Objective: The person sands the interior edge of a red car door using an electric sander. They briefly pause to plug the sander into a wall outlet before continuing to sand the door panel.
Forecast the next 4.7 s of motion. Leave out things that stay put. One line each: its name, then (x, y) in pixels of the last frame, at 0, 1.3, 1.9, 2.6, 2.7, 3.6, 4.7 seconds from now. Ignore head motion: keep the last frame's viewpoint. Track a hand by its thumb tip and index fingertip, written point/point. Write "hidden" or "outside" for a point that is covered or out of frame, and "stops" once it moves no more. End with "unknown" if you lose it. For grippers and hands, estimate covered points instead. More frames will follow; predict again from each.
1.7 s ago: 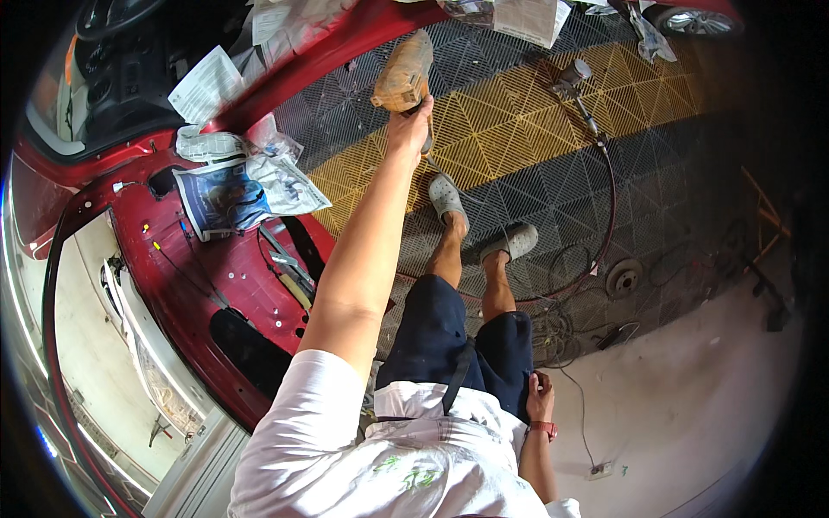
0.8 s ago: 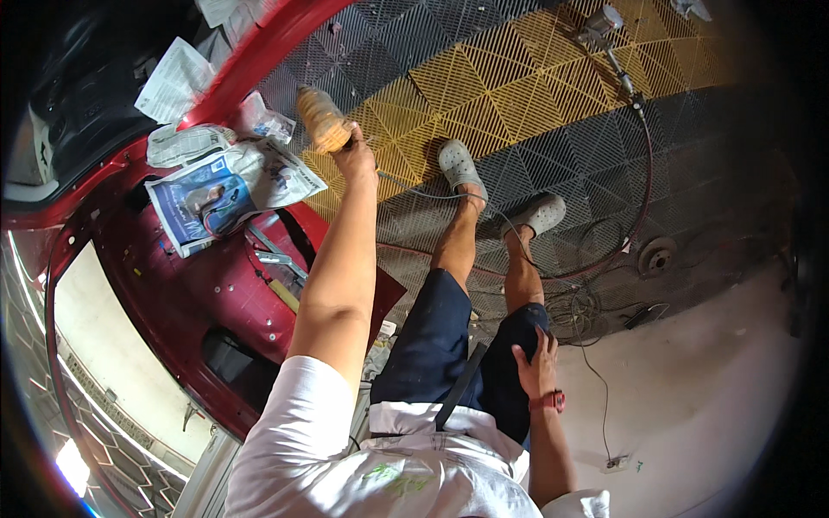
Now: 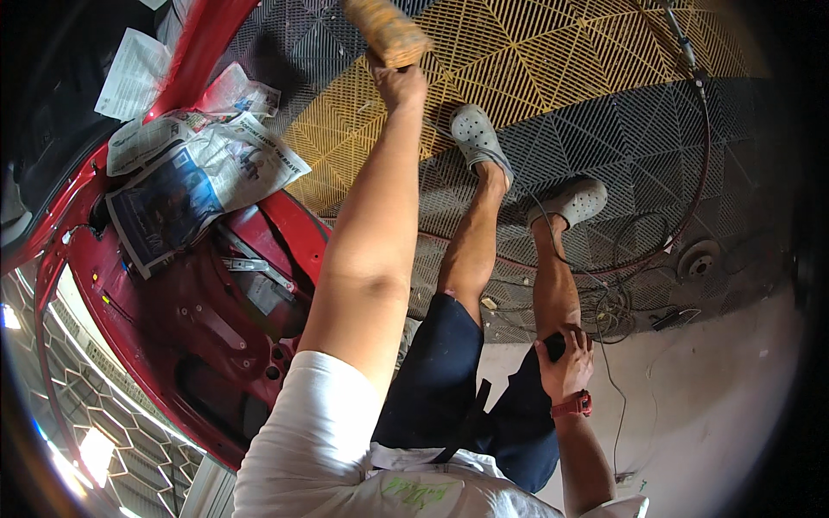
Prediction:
orange corded heat gun: (389, 31) (312, 67) outside (334, 35) (305, 56) (195, 137) (192, 29)
left hand: (412, 59)/(381, 55) (351, 72)/(331, 77) (483, 21)/(450, 22) (379, 38)/(354, 46) (349, 55)/(330, 61) (225, 129)/(224, 128) (230, 16)/(228, 17)

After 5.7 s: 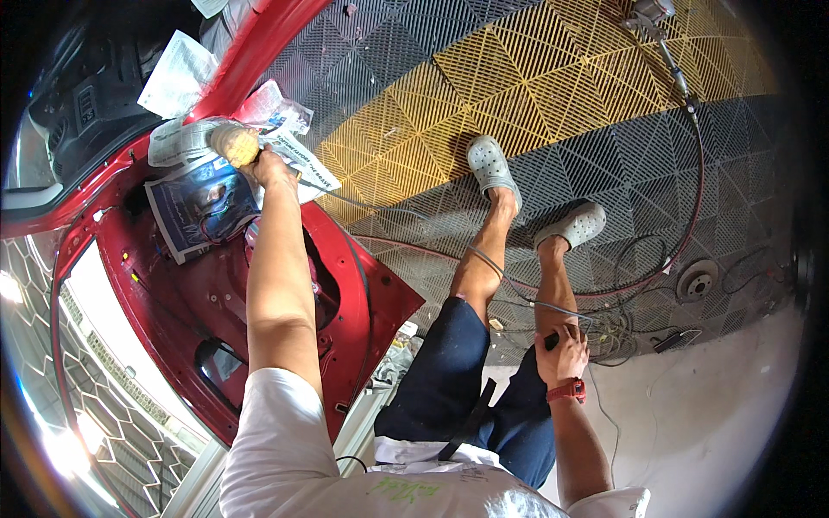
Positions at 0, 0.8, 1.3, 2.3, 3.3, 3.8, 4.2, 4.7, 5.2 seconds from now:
orange corded heat gun: (237, 145) (304, 82) (360, 25) (372, 31) (617, 222) (677, 326) (646, 333) (653, 303) (711, 244)
left hand: (266, 143)/(248, 145) (339, 94)/(320, 90) (399, 39)/(374, 30) (405, 54)/(381, 45) (601, 255)/(607, 248) (610, 362)/(625, 321) (442, 412)/(445, 403) (567, 143)/(571, 124) (545, 86)/(549, 62)
right hand: (541, 338)/(558, 328) (541, 334)/(558, 324) (541, 333)/(557, 324) (541, 333)/(558, 324) (604, 297)/(626, 280) (648, 351)/(654, 348) (627, 347)/(645, 348) (633, 326)/(650, 322) (690, 274)/(706, 266)

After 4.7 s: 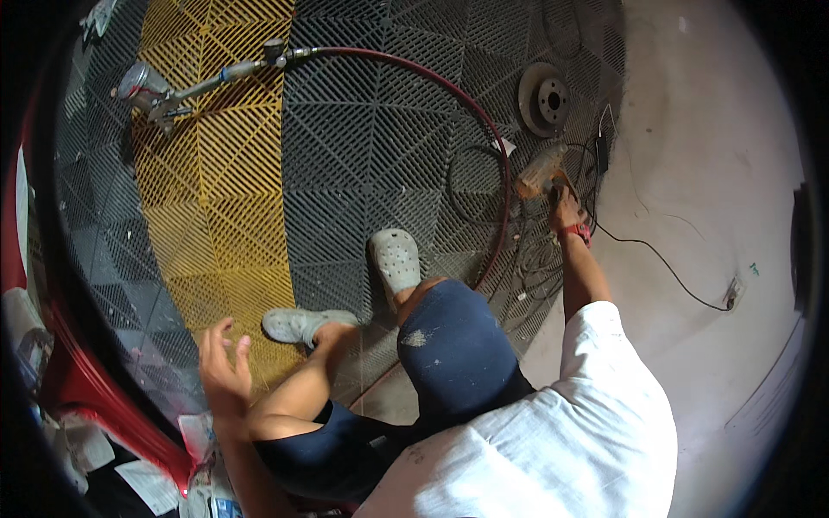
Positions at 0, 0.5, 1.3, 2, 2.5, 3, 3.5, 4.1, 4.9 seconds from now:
orange corded heat gun: (544, 174) (503, 62) hidden hidden hidden hidden hidden hidden hidden
metal paint spray gun with cup: (155, 98) (155, 98) (173, 63) (112, 360) (133, 431) (146, 430) (153, 416) (146, 402) (148, 413)
left hand: (251, 344)/(235, 324) (190, 354)/(170, 331) (252, 435)/(222, 428) (228, 397)/(205, 377) (170, 352)/(159, 332) (176, 369)/(174, 355) (194, 363)/(191, 356) (191, 350)/(188, 341) (181, 359)/(180, 347)
right hand: (557, 213)/(564, 186) (529, 111)/(528, 82) (213, 77)/(223, 59) (149, 343)/(122, 323) (151, 395)/(129, 375) (162, 408)/(155, 397) (175, 413)/(177, 400) (161, 406)/(164, 380) (157, 412)/(163, 383)

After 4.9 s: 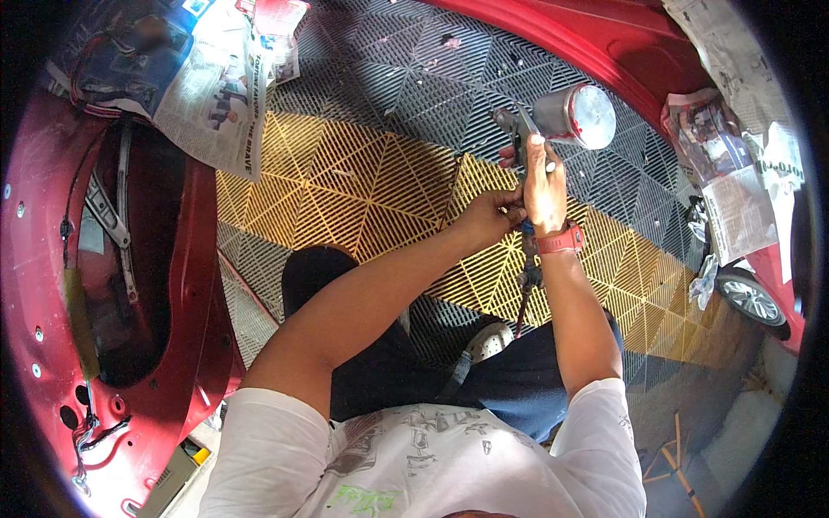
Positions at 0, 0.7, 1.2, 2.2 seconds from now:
metal paint spray gun with cup: (549, 123) (563, 128) (565, 127) (572, 147)
left hand: (530, 211)/(531, 211) (537, 215)/(539, 214) (536, 215)/(539, 215) (524, 243)/(528, 229)
right hand: (538, 135)/(516, 145) (547, 141)/(529, 146) (547, 140)/(530, 151) (543, 155)/(556, 145)

